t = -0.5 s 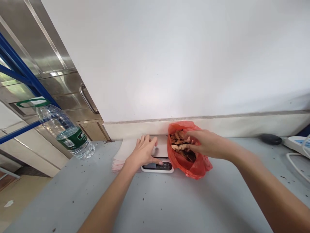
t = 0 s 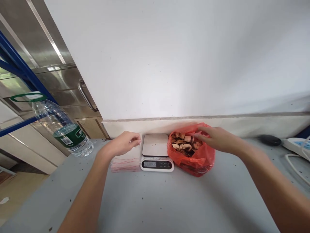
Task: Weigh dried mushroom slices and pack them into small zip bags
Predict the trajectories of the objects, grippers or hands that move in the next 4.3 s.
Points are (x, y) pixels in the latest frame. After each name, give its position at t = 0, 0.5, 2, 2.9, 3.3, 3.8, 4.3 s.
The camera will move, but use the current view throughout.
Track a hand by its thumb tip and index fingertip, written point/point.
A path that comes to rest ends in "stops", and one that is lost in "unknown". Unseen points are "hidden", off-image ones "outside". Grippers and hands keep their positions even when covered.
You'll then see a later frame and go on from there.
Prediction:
handful of dried mushroom slices: hidden hidden (186, 145) (197, 141) (160, 140) (159, 144) (157, 142)
large dark mushroom slice: hidden hidden hidden (201, 146) (165, 144) (165, 149) (166, 148)
left hand: (140, 141)/(133, 147) (141, 142)/(140, 145) (138, 175)/(141, 157) (132, 164)/(133, 149) (130, 162)/(130, 150) (135, 161)/(134, 150) (138, 160)/(135, 155)
right hand: (192, 132)/(195, 139) (188, 148)/(188, 141) (192, 151)/(185, 151) (192, 135)/(189, 137) (158, 138)/(154, 137) (165, 144)/(152, 138) (177, 141)/(176, 140)

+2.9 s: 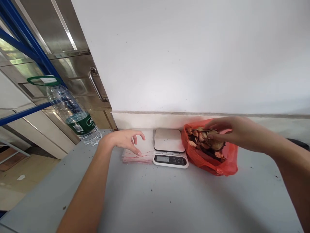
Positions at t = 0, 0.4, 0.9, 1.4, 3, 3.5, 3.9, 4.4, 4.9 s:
handful of dried mushroom slices: (213, 138) (172, 135) (170, 138) stops
large dark mushroom slice: (217, 144) (177, 138) (175, 144) (177, 143) (205, 138) hidden hidden hidden hidden
left hand: (142, 155)/(142, 142) (140, 153)/(139, 142) (145, 153)/(142, 143) (148, 152)/(144, 147) (136, 146)/(137, 148) stops
right hand: (208, 132)/(204, 134) (170, 132)/(166, 130) (176, 139)/(163, 132) (191, 137)/(190, 135) (212, 146)/(203, 139) (214, 147)/(208, 144) (194, 146)/(189, 144) (204, 133)/(203, 137) (201, 143)/(198, 145)

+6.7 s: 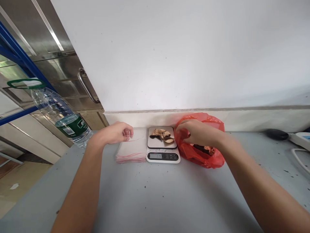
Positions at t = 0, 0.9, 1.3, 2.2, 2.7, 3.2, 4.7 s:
handful of dried mushroom slices: (160, 135) (160, 135) (160, 135) (160, 135) (159, 135) (166, 135) (151, 141)
small clear zip bag: (132, 141) (143, 127) (147, 129) (141, 127) (139, 136) (149, 138) (146, 134)
left hand: (130, 141)/(129, 140) (137, 131)/(133, 127) (142, 133)/(136, 128) (144, 142)/(145, 117) (142, 150)/(142, 127) (153, 153)/(151, 127) (153, 120)/(160, 128)

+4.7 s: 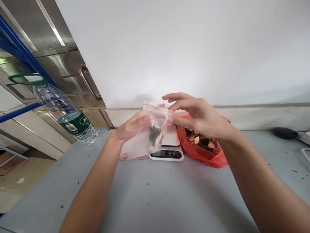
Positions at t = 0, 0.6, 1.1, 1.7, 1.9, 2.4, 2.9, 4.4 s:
handful of dried mushroom slices: (155, 138) (165, 140) (166, 135) (165, 138) (168, 139) (167, 141) (167, 140) (169, 152)
small clear zip bag: (150, 131) (165, 130) (166, 128) (165, 130) (167, 131) (166, 134) (169, 133) (168, 139)
left hand: (159, 116)/(164, 125) (161, 113)/(152, 121) (160, 117)/(154, 119) (160, 116)/(157, 121) (162, 118)/(160, 121) (164, 119)/(163, 124) (165, 116)/(163, 120) (164, 120)/(161, 126)
right hand: (167, 121)/(167, 122) (173, 119)/(182, 119) (178, 123)/(189, 123) (178, 124)/(185, 127) (179, 122)/(186, 127) (173, 127)/(180, 131) (172, 123)/(177, 129) (167, 127)/(176, 131)

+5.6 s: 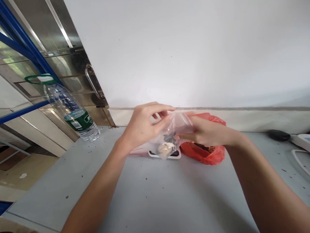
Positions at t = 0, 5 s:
handful of dried mushroom slices: (167, 146) (231, 139)
small clear zip bag: (170, 134) (246, 148)

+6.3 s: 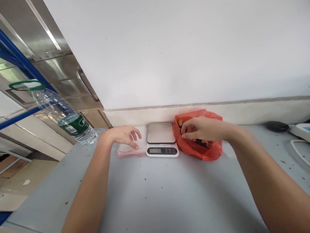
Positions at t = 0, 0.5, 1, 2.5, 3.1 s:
small clear zip bag: (133, 142) (134, 141) (140, 132) (159, 127) (159, 128)
left hand: (140, 149)/(139, 140) (132, 146)/(134, 144) (142, 128)/(136, 121) (157, 122)/(147, 118) (171, 146)/(168, 120)
right hand: (186, 137)/(188, 141) (190, 137)/(197, 139) (160, 132)/(151, 129) (167, 132)/(158, 131) (160, 128)/(166, 133)

